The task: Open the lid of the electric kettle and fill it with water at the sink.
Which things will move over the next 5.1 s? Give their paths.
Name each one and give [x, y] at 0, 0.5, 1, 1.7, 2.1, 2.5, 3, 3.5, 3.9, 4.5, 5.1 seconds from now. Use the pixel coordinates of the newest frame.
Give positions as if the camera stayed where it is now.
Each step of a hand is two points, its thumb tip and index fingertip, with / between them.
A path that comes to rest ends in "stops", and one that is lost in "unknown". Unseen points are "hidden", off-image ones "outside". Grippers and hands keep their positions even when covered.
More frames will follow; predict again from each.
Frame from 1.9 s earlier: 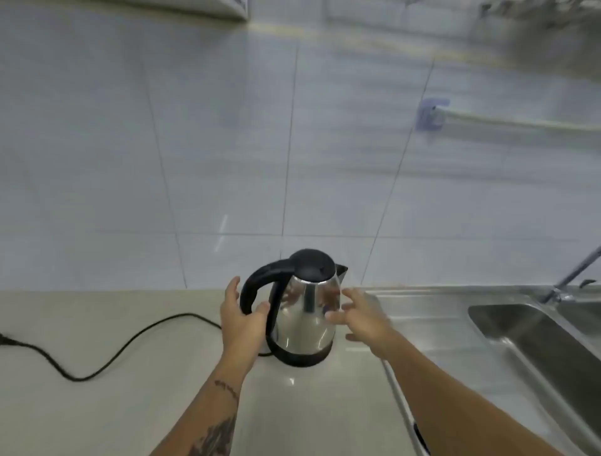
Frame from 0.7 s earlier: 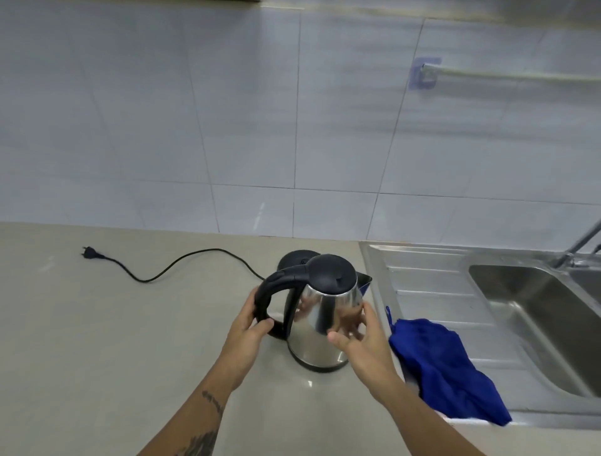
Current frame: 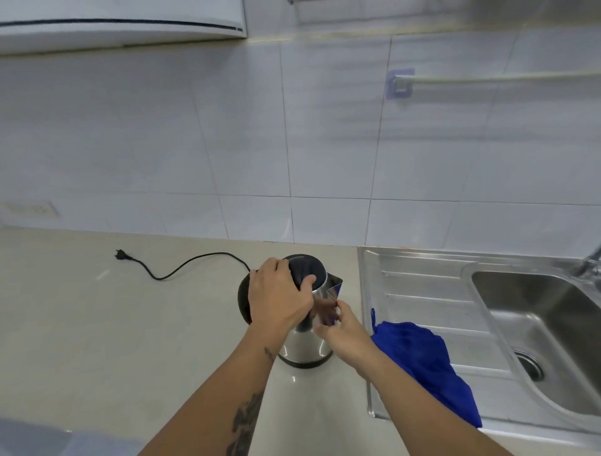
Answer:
stainless steel electric kettle with black lid and handle: [302, 315] [302, 313] [296, 312] [362, 285] [514, 276] [596, 302] outside [590, 304] [582, 303] outside outside
left hand: [310, 272]/[289, 268] [306, 264]/[287, 275] [240, 266]/[252, 288] [315, 271]/[316, 249] [458, 258]/[454, 239] [536, 280]/[534, 266] [544, 280]/[548, 268] [538, 276]/[537, 268] [526, 278]/[532, 268] [544, 278]/[552, 266] [570, 287]/[572, 276]
right hand: [315, 325]/[323, 300] [314, 328]/[324, 299] [310, 330]/[326, 301] [377, 306]/[385, 285] [538, 299]/[544, 281] outside outside outside outside outside outside

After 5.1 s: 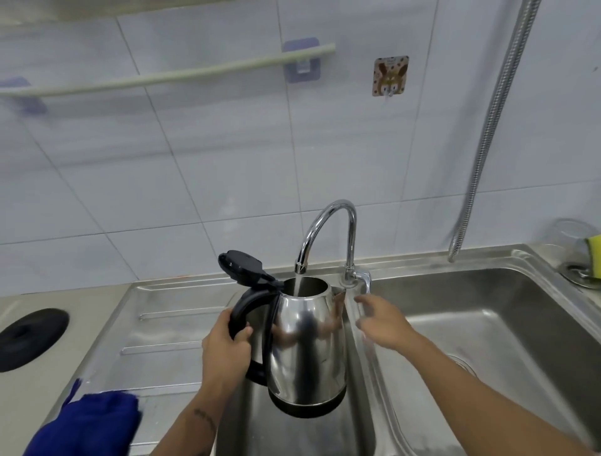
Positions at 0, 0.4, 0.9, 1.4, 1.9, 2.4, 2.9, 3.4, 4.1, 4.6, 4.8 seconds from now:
stainless steel electric kettle with black lid and handle: [300, 345] [296, 342] [286, 341] [289, 335] [288, 335] [289, 335] [289, 333] [298, 334] [293, 337] [293, 335] [288, 337]
chrome faucet lever: [367, 284] [367, 284] [367, 284] [367, 284] [367, 284] [367, 284] [367, 284] [369, 288] [367, 283] [369, 261] [367, 263]
left hand: [246, 329]/[249, 315] [246, 331]/[248, 313] [228, 335]/[232, 316] [237, 325]/[237, 302] [238, 323]/[237, 301] [237, 333]/[236, 301] [240, 325]/[237, 299] [244, 322]/[241, 301] [241, 325]/[241, 306] [240, 321]/[239, 303] [235, 326]/[234, 306]
right hand: [360, 324]/[354, 300] [308, 336]/[320, 307] [303, 340]/[311, 306] [303, 341]/[316, 300] [301, 342]/[313, 302] [302, 342]/[314, 298] [296, 339]/[312, 298] [364, 303]/[366, 287] [372, 302]/[365, 296] [368, 254]/[378, 252] [369, 251]/[377, 255]

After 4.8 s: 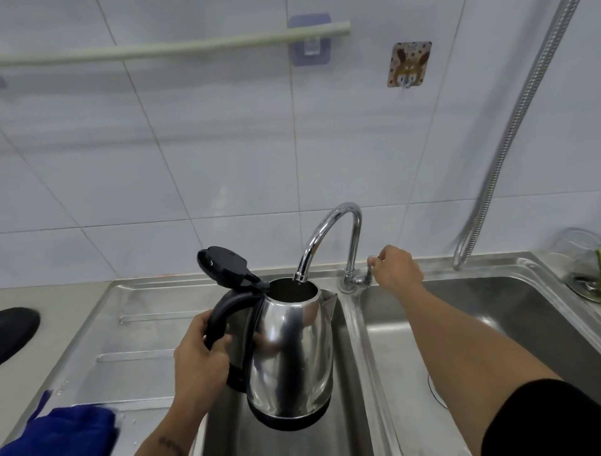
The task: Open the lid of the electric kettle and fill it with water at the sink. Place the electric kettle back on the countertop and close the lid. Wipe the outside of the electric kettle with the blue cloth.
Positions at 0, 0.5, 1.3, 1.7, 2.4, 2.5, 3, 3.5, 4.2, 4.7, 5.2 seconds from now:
stainless steel electric kettle with black lid and handle: [285, 353] [258, 377] outside outside outside outside outside outside outside outside outside
blue cloth: [64, 433] [64, 433] [64, 433] [64, 433] [64, 433] [64, 433] [64, 433] [64, 433] [64, 433] outside outside
left hand: [226, 338]/[226, 317] [187, 374]/[185, 350] outside outside outside outside outside outside outside outside outside
right hand: [373, 257]/[382, 261] [293, 381]/[293, 345] outside/[6, 375] outside outside outside outside outside outside outside/[22, 430] outside/[29, 447]

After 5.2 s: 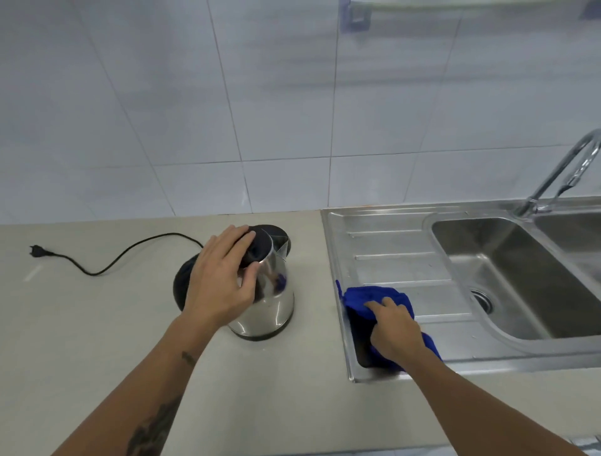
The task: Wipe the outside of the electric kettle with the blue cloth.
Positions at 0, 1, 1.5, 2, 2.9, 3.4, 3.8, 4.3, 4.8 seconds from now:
stainless steel electric kettle with black lid and handle: [255, 287] [222, 286] [214, 285] [227, 282] [230, 290] [222, 290] [227, 294] [228, 291] [232, 289]
blue cloth: [387, 324] [244, 301] [247, 270] [249, 311] [270, 314] [265, 316] [266, 287] [276, 323] [272, 309]
left hand: [255, 264]/[252, 235] [215, 269]/[222, 233] [212, 271]/[221, 234] [211, 271]/[222, 232] [235, 260]/[228, 231] [224, 254]/[236, 233] [235, 242]/[242, 237] [235, 240]/[242, 228] [226, 244]/[236, 229]
right hand: [379, 331]/[368, 302] [241, 296]/[272, 264] [226, 274]/[256, 238] [249, 312]/[282, 282] [266, 337]/[269, 292] [258, 350]/[269, 292] [272, 313]/[268, 259] [276, 336]/[274, 290] [273, 323]/[268, 275]

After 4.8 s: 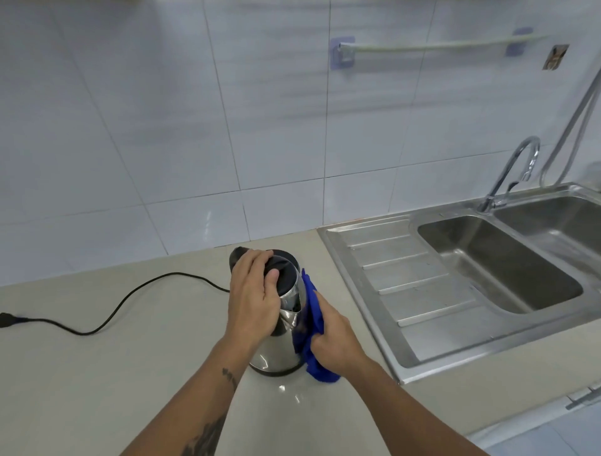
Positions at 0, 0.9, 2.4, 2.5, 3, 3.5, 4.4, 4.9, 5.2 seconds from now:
stainless steel electric kettle with black lid and handle: [278, 314] [288, 302] [287, 301] [287, 301] [287, 303] [293, 301] [281, 315] [290, 316] [286, 316]
blue cloth: [316, 328] [328, 322] [319, 317] [321, 324] [315, 320] [321, 310] [310, 342] [321, 326] [319, 333]
left hand: [272, 269]/[274, 254] [299, 272]/[278, 251] [283, 285]/[277, 248] [284, 285]/[278, 248] [287, 284]/[280, 246] [299, 267]/[276, 242] [283, 274]/[267, 258] [286, 293]/[278, 263] [282, 305]/[273, 259]
right hand: [322, 341]/[304, 295] [338, 330]/[313, 290] [326, 339]/[310, 289] [327, 346]/[311, 295] [320, 341]/[303, 292] [317, 302]/[308, 267] [316, 317]/[313, 298] [329, 309]/[330, 280] [332, 329]/[320, 293]

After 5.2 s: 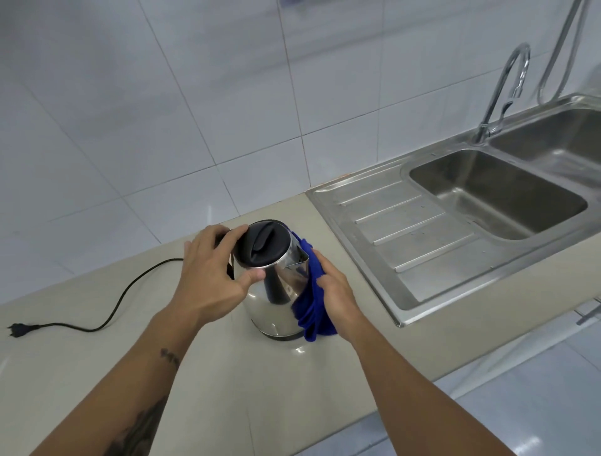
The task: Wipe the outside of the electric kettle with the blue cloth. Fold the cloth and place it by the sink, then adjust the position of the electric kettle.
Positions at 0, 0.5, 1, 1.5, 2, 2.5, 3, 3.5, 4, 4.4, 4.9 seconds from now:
stainless steel electric kettle with black lid and handle: [273, 280] [271, 272] [276, 276] [265, 269] [265, 263] stops
blue cloth: [312, 291] [300, 288] [311, 301] [291, 275] [289, 306] [293, 277] [304, 284] [414, 263] [411, 254] [415, 258] [421, 256]
left hand: [262, 269]/[248, 226] [273, 257]/[241, 225] [261, 258]/[245, 227] [240, 257]/[237, 228] [237, 254]/[229, 227] [227, 253]/[232, 223] [238, 268]/[229, 220] [362, 257]/[368, 241] [400, 267]/[398, 251] [398, 289]/[396, 267] [341, 288]/[350, 272]
right hand: [323, 285]/[307, 253] [304, 294]/[311, 250] [318, 280]/[313, 246] [276, 285]/[289, 243] [290, 301]/[300, 259] [301, 280]/[301, 236] [315, 276]/[304, 240] [422, 251]/[395, 221] [420, 273]/[417, 252] [428, 271]/[424, 245] [361, 274]/[363, 244]

